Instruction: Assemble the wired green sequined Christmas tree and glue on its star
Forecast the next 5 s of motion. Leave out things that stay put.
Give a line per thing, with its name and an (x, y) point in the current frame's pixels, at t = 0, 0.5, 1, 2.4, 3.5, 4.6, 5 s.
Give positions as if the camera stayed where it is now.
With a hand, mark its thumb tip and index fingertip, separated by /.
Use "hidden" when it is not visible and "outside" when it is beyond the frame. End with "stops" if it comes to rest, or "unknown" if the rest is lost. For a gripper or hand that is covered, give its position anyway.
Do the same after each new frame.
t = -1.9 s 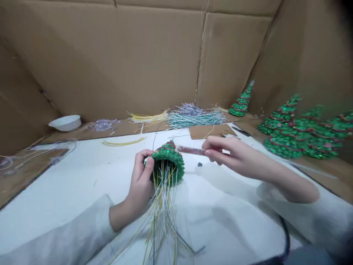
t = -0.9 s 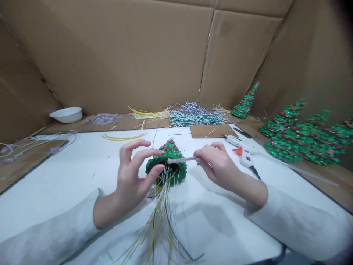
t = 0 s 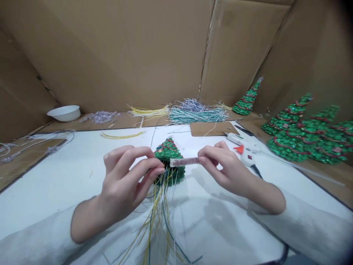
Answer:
flat reddish stick: (186, 161) (182, 172) (178, 177) (179, 175) (185, 162) (178, 175) (178, 175)
left hand: (158, 166)/(160, 167) (158, 175)/(167, 173) (159, 177)/(162, 181) (156, 173)/(156, 178) (157, 162)/(157, 164) (154, 170)/(154, 175) (153, 172)/(155, 176)
right hand: (201, 159)/(203, 167) (196, 168)/(199, 174) (189, 175)/(194, 186) (195, 178)/(193, 176) (200, 165)/(203, 170) (195, 177)/(196, 177) (196, 176)/(197, 177)

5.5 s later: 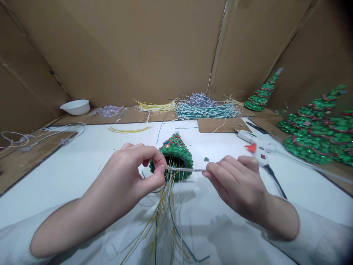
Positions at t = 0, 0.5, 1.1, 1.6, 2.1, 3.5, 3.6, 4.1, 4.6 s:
left hand: (161, 167)/(163, 172) (162, 165)/(162, 169) (158, 167)/(160, 172) (158, 166)/(159, 170) (168, 166)/(166, 169) (163, 162)/(165, 166) (163, 162)/(166, 165) (166, 167)/(166, 171) (156, 158)/(156, 164)

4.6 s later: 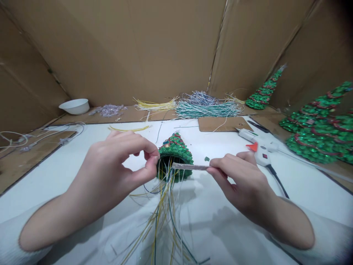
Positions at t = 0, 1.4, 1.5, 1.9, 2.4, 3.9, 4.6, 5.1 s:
flat reddish stick: (191, 167) (185, 173) (184, 174) (184, 172) (198, 155) (187, 169) (189, 163) (188, 169)
left hand: (153, 158)/(153, 164) (164, 169)/(164, 176) (163, 170)/(162, 179) (161, 168)/(161, 177) (154, 155)/(155, 163) (169, 169)/(170, 166) (161, 160)/(163, 165) (169, 165)/(169, 170)
right hand: (208, 169)/(210, 175) (204, 175)/(205, 181) (203, 176)/(205, 183) (202, 180)/(202, 180) (211, 158)/(213, 168) (203, 179)/(203, 186) (206, 170)/(207, 179) (204, 175)/(205, 180)

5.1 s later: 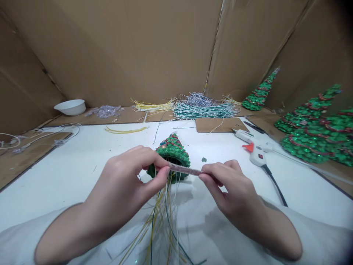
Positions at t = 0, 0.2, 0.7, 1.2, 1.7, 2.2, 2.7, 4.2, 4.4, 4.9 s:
green sequined Christmas tree with trailing wires: (173, 153) (173, 153) (173, 153) (173, 153) (173, 153) (173, 153) (173, 153) (173, 153) (173, 153) (177, 161)
flat reddish stick: (185, 170) (184, 174) (184, 178) (183, 175) (182, 173) (201, 140) (203, 144) stops
left hand: (167, 167)/(167, 172) (164, 172)/(165, 179) (166, 174)/(163, 188) (161, 169)/(164, 178) (155, 168)/(158, 176) (131, 129)/(127, 140) (114, 127)/(114, 133) (159, 176)/(164, 174) (145, 184)/(150, 186) (167, 168)/(161, 146)
right hand: (202, 176)/(202, 181) (201, 179)/(202, 184) (199, 179)/(201, 187) (197, 177)/(200, 186) (199, 177)/(200, 185) (209, 145)/(213, 154) (211, 146)/(212, 152) (212, 149)/(211, 149) stops

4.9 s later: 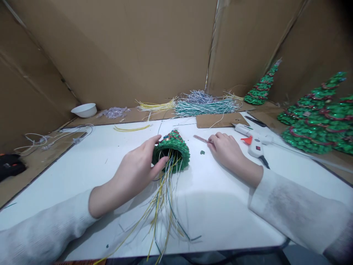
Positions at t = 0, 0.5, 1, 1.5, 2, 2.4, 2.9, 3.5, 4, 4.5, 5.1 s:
green sequined Christmas tree with trailing wires: (173, 149) (170, 148) (165, 147) (166, 146) (165, 146) (164, 147) (165, 146) (165, 146) (165, 147) (169, 148) (180, 149)
flat reddish stick: (202, 140) (204, 142) (206, 144) (209, 147) (209, 147) (209, 147) (209, 147) hidden hidden hidden hidden
left hand: (165, 158)/(160, 139) (156, 151)/(157, 140) (153, 150)/(152, 141) (151, 147)/(151, 141) (147, 147)/(147, 146) (147, 147)/(146, 147) (148, 147)/(147, 147) (147, 146)/(147, 148) (148, 146)/(148, 145) (149, 154)/(147, 142) (153, 172)/(154, 169)
right hand: (210, 143)/(210, 144) (187, 153)/(181, 132) (174, 154)/(168, 137) (173, 154)/(171, 141) (172, 154)/(170, 142) (170, 155)/(169, 143) (170, 155)/(167, 142) (170, 156)/(165, 140) (171, 156)/(165, 140) (176, 147)/(166, 135) (185, 142)/(175, 142)

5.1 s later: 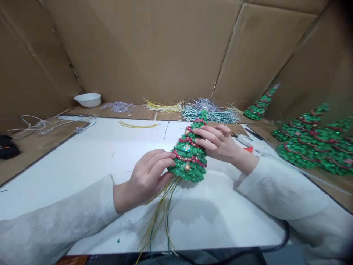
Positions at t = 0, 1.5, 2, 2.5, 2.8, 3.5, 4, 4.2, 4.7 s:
green sequined Christmas tree with trailing wires: (190, 151) (193, 159) (191, 157) (191, 159) (191, 159) (191, 155) (191, 155) (191, 154) (190, 152)
left hand: (171, 169)/(176, 166) (175, 185)/(184, 183) (180, 188)/(178, 179) (176, 187)/(181, 180) (178, 187)/(181, 180) (179, 183)/(178, 175) (177, 182)/(181, 172) (177, 181)/(181, 171) (174, 175)/(178, 164)
right hand: (199, 145)/(190, 143) (200, 153)/(201, 156) (196, 152)/(197, 153) (194, 154)/(196, 156) (196, 154)/(196, 155) (197, 149)/(196, 150) (196, 150)/(196, 150) (198, 149)/(195, 149) (201, 145)/(193, 140)

